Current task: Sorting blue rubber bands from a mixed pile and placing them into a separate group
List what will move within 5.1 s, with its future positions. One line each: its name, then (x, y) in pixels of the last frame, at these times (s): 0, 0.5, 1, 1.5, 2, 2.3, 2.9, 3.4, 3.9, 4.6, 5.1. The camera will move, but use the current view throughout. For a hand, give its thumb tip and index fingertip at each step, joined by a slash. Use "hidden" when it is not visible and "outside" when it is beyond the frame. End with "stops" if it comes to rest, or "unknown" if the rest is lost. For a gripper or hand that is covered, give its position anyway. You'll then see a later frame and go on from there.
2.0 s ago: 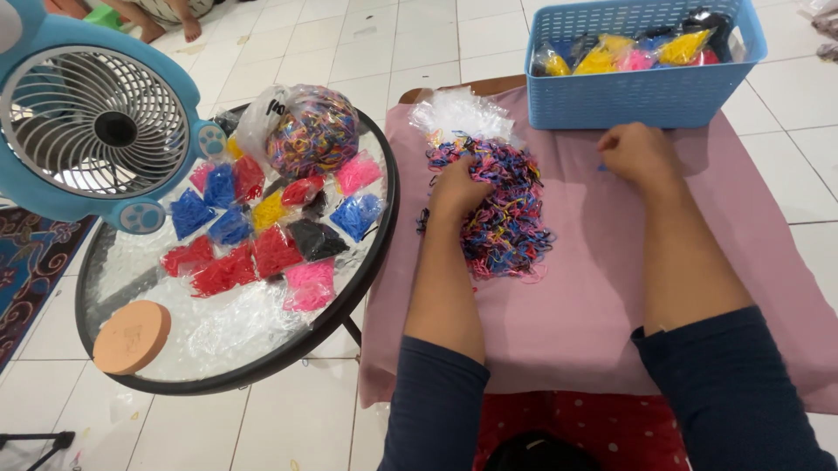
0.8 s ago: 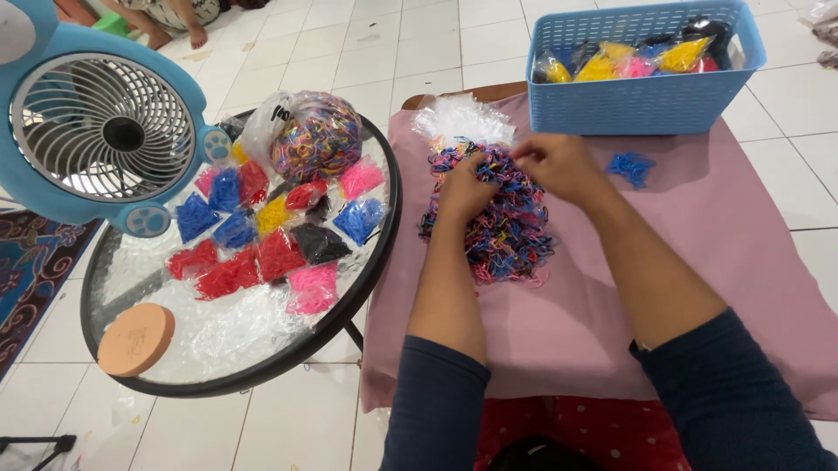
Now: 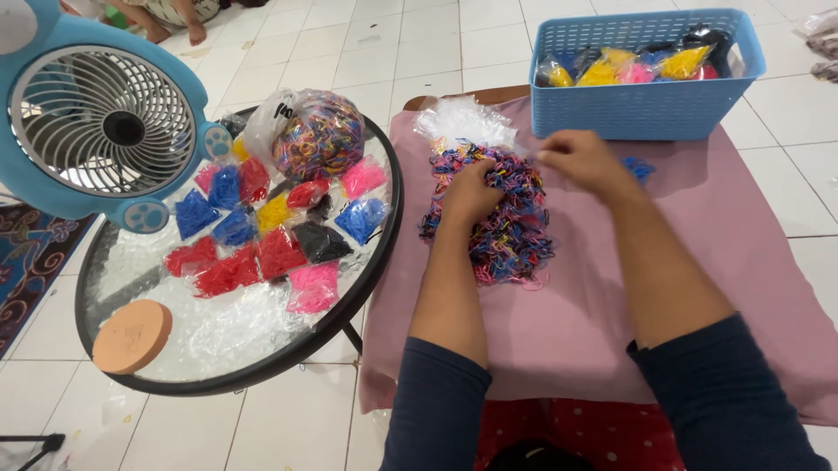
left hand: (500, 192)/(496, 168) (497, 183)/(492, 166) (496, 185)/(493, 165) (502, 185)/(498, 160) (501, 180)/(502, 168) (504, 177)/(509, 170) (508, 175)/(504, 163) (500, 181)/(494, 157) (489, 171)/(485, 159) (507, 157)/(500, 161) (526, 241)/(514, 183)
right hand: (537, 162)/(536, 157) (521, 200)/(517, 197) (578, 159)/(572, 153) (516, 189)/(518, 185) (515, 175)/(515, 173) (521, 175)/(515, 167) (517, 167)/(512, 163) (511, 166)/(513, 161) (511, 176)/(510, 172) (619, 159)/(609, 158) (601, 160)/(586, 157)

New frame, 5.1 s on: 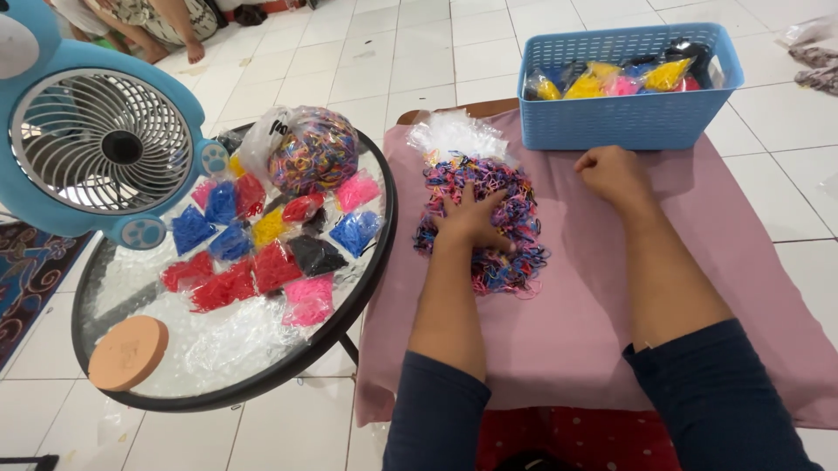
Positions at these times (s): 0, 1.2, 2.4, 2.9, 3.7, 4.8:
left hand: (518, 251)/(505, 194) (475, 161)/(480, 167) (485, 195)/(488, 177) (486, 197)/(492, 178) (482, 200)/(495, 181) (504, 192)/(499, 182)
right hand: (589, 170)/(575, 168) (490, 219)/(477, 219) (499, 179)/(492, 165) (504, 178)/(500, 171) (491, 193)/(488, 179) (501, 179)/(502, 173)

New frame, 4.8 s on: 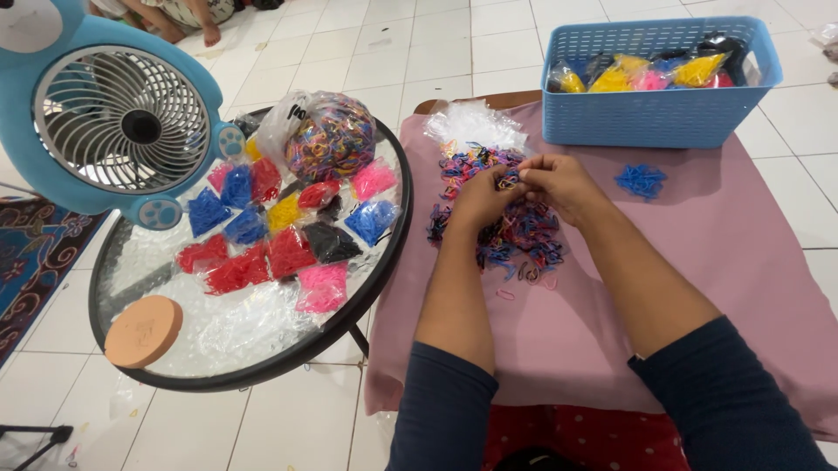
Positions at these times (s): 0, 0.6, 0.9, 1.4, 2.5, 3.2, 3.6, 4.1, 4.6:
left hand: (520, 187)/(515, 177) (519, 197)/(511, 177) (532, 173)/(525, 155) (523, 210)/(512, 175) (519, 190)/(513, 167) (520, 193)/(512, 170) (511, 187)/(508, 170) stops
right hand: (517, 174)/(519, 168) (609, 172)/(609, 168) (606, 178)/(598, 178) (582, 177)/(568, 179) (520, 166)/(514, 155) (526, 168)/(522, 163) (517, 189)/(517, 177) (526, 171)/(525, 166) (517, 175)/(511, 169)

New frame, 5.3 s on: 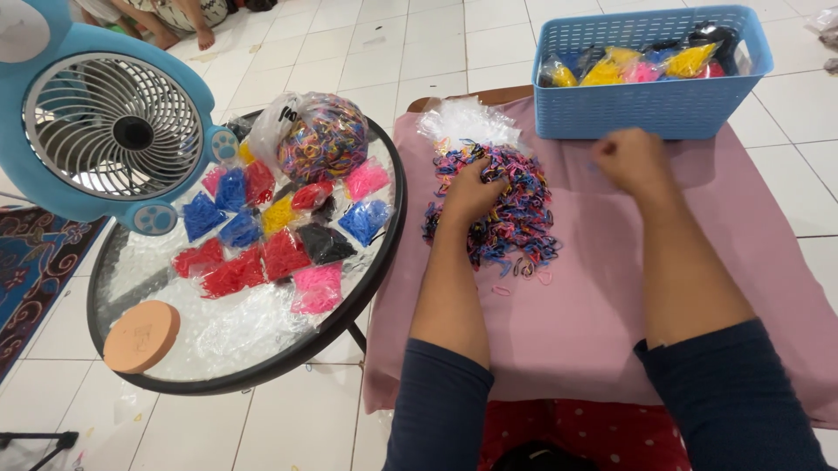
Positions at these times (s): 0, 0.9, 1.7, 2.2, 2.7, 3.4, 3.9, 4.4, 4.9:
left hand: (504, 182)/(493, 163) (517, 173)/(518, 154) (524, 176)/(524, 150) (502, 162)/(505, 158) (512, 169)/(511, 160) (462, 129)/(484, 119) (474, 130)/(493, 123) (464, 161)/(459, 160) (505, 174)/(486, 163)
right hand: (596, 154)/(603, 155) (534, 182)/(523, 167) (521, 160)/(514, 153) (531, 167)/(524, 159) (517, 166)/(513, 160) (540, 166)/(536, 142) (518, 164)/(518, 148) (568, 181)/(561, 169) (512, 210)/(493, 205)

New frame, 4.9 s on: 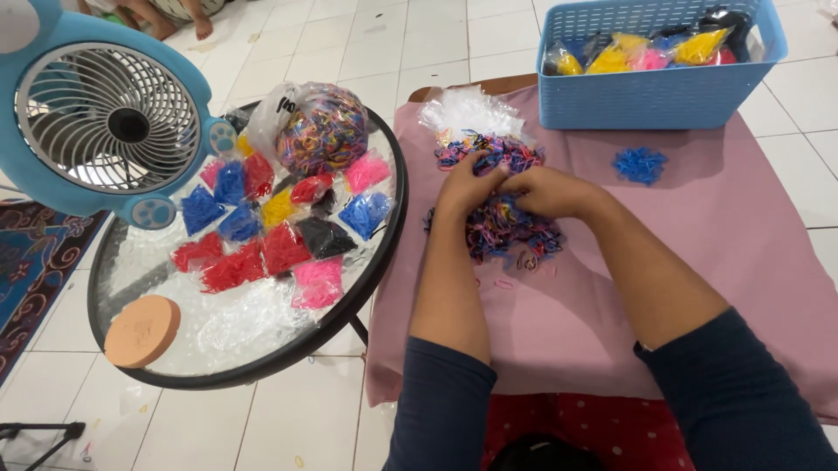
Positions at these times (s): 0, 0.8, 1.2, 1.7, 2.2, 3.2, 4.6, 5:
left hand: (507, 167)/(488, 155) (500, 182)/(500, 156) (505, 182)/(503, 159) (505, 187)/(504, 163) (528, 196)/(512, 149) (511, 196)/(503, 167) (509, 187)/(488, 151) (508, 185)/(493, 160)
right hand: (515, 204)/(495, 199) (525, 161)/(518, 153) (517, 165)/(512, 159) (632, 157)/(616, 150) (594, 157)/(583, 153) (549, 169)/(539, 165) (638, 148)/(625, 154) (571, 167)/(569, 163)

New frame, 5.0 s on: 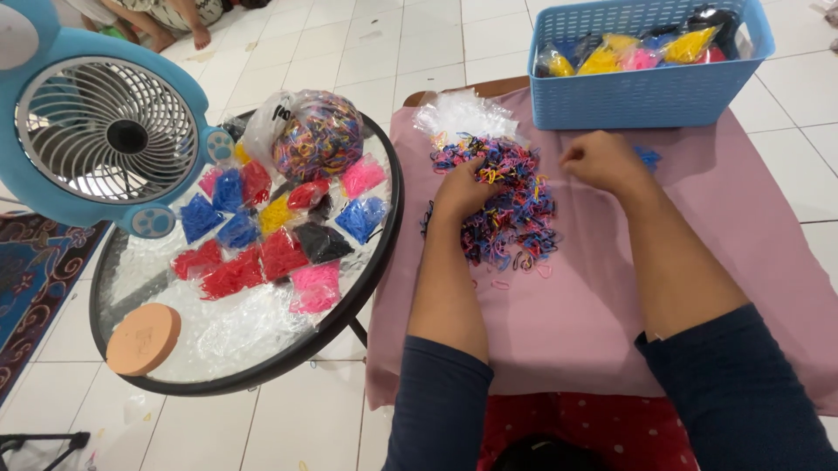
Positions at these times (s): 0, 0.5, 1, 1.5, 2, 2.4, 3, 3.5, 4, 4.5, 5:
left hand: (503, 186)/(488, 162) (502, 186)/(492, 163) (498, 174)/(488, 158) (504, 185)/(491, 153) (508, 177)/(495, 156) (508, 178)/(496, 154) (488, 153)/(483, 159) (457, 125)/(467, 125) (450, 131)/(458, 132) (488, 160)/(464, 158) (500, 170)/(483, 143)
right hand: (565, 167)/(563, 163) (520, 213)/(515, 206) (517, 175)/(514, 171) (582, 140)/(576, 135) (529, 158)/(523, 155) (575, 147)/(568, 143) (535, 204)/(528, 199) (453, 233)/(448, 214) (455, 213)/(450, 205) (515, 211)/(510, 167) (500, 195)/(488, 170)

